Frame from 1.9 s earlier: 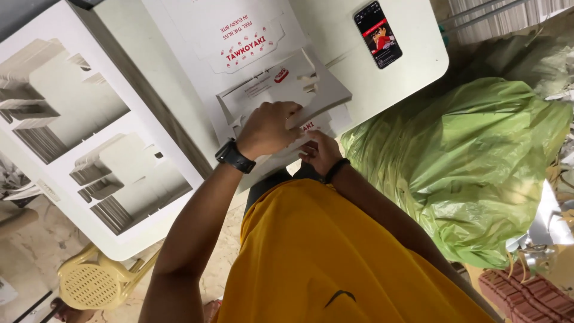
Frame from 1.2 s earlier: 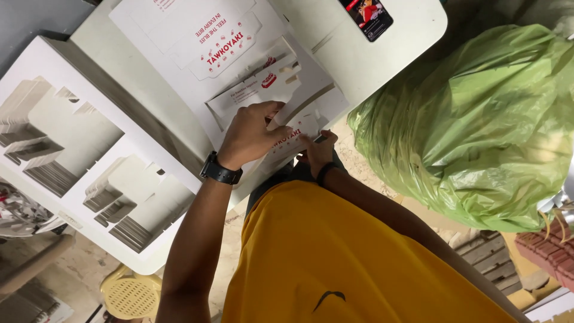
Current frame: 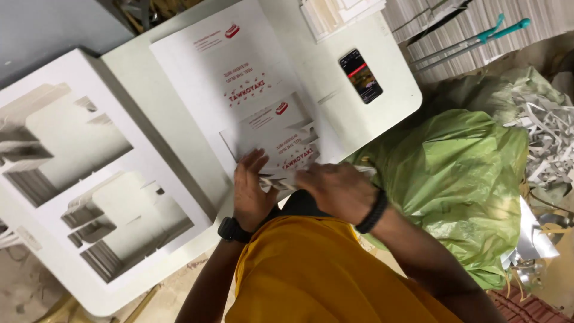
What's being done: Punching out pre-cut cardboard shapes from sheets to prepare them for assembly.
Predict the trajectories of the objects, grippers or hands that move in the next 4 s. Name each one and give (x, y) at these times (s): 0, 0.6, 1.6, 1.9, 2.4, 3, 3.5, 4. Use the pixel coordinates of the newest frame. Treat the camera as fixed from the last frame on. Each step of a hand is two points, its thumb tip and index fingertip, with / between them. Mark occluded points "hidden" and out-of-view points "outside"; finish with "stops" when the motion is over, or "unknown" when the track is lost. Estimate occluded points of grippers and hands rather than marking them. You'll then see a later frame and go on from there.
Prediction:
bunch of white Tawkoyaki box blanks: (280, 145) (305, 137) (297, 132) (317, 91) (367, 8) outside outside outside
bunch of printed die-cut cardboard sheets: (251, 103) outside outside outside outside outside (325, 42) (319, 29)
left hand: (283, 178)/(267, 155) (290, 175)/(274, 159) (265, 167)/(256, 158) (298, 133)/(271, 117) (323, 116)/(312, 115) (303, 180)/(293, 161) (301, 184)/(296, 171) (344, 70)/(331, 63)
right hand: (314, 179)/(303, 178) (355, 167)/(350, 145) (341, 128)/(347, 115) (407, 102)/(372, 90) (397, 37)/(391, 31) outside (402, 65)/(403, 70) (373, 107)/(367, 103)

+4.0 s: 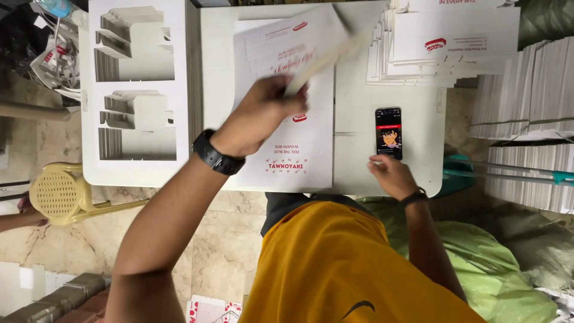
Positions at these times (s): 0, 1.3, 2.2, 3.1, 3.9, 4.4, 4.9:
bunch of printed die-cut cardboard sheets: (291, 58) (275, 71) (245, 137) (257, 126) (237, 82) (224, 78) (214, 93)
left hand: (308, 103)/(308, 94) (73, 101)/(94, 62) (283, 132)/(271, 123) (276, 129)/(273, 120) (248, 107)/(245, 96) (244, 86)/(247, 76) (224, 139)/(225, 129)
right hand: (369, 166)/(370, 161) (356, 127)/(378, 123) (330, 121)/(327, 96) (377, 95)/(381, 86) (349, 155)/(355, 157) (318, 163)/(313, 169) (316, 164)/(326, 167)

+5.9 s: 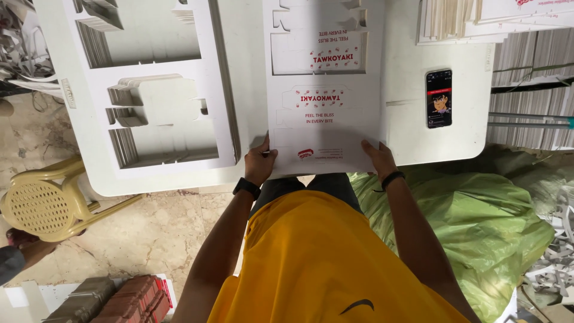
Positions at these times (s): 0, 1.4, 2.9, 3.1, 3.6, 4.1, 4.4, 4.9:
left hand: (274, 151)/(268, 135) (283, 146)/(269, 147) (279, 163)/(287, 154) (273, 169)/(287, 161) (279, 170)/(293, 167) (279, 167)/(291, 162) (314, 156)/(303, 167) (314, 165)/(302, 173)
right hand: (361, 140)/(364, 145) (284, 151)/(295, 158) (287, 148)/(301, 155) (307, 154)/(323, 160) (311, 156)/(325, 159) (313, 154)/(327, 156) (315, 154)/(327, 157) (337, 138)/(342, 146)

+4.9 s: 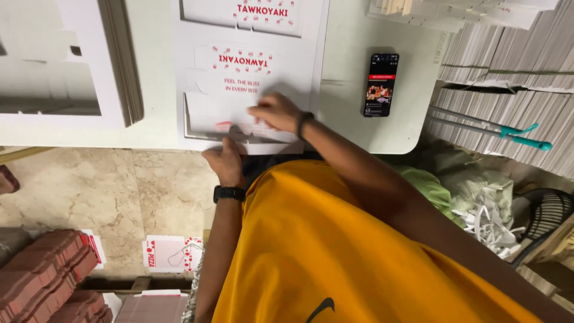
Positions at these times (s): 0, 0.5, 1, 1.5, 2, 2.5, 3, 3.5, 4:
bunch of printed die-cut cardboard sheets: (244, 40) (249, 52) (245, 56) (247, 53) (245, 54) (244, 45) (244, 47) (242, 40) (252, 48)
left hand: (230, 140)/(218, 147) (266, 151)/(255, 149) (280, 142)/(300, 87) (282, 132)/(295, 82) (196, 90)/(171, 63) (203, 59)/(187, 63) (199, 62)/(188, 63) (222, 47)/(226, 20) (247, 57)/(248, 44)
right hand: (252, 114)/(260, 123) (308, 146)/(306, 157) (306, 147)/(292, 153) (284, 139)/(281, 137) (293, 143)/(306, 140) (238, 90)/(241, 94) (198, 70)/(205, 84) (240, 62)/(234, 77) (247, 66)/(240, 82)

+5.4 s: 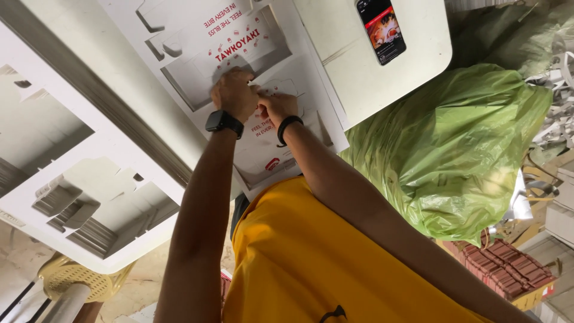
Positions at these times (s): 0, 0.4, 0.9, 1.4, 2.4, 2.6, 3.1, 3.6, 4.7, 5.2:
left hand: (258, 86)/(253, 78) (255, 85)/(253, 74) (248, 91)/(251, 77) (254, 94)/(249, 81) (252, 103)/(252, 78) (246, 90)/(251, 73) (244, 90)/(247, 80) (249, 97)/(246, 78) (264, 90)/(257, 83) (278, 84)/(264, 77)

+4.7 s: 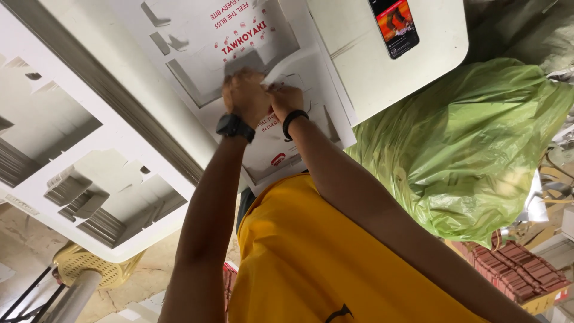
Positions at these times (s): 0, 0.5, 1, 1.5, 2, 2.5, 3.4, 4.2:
left hand: (271, 84)/(264, 77) (285, 77)/(271, 70) (281, 87)/(272, 79) (297, 81)/(270, 65) (301, 84)/(266, 64) (320, 95)/(253, 74) stops
right hand: (268, 93)/(269, 101) (265, 91)/(264, 104) (273, 90)/(273, 108) (318, 70)/(333, 57) (321, 92)/(324, 72) (331, 94)/(335, 84) (333, 101)/(335, 85) (333, 101)/(340, 78)

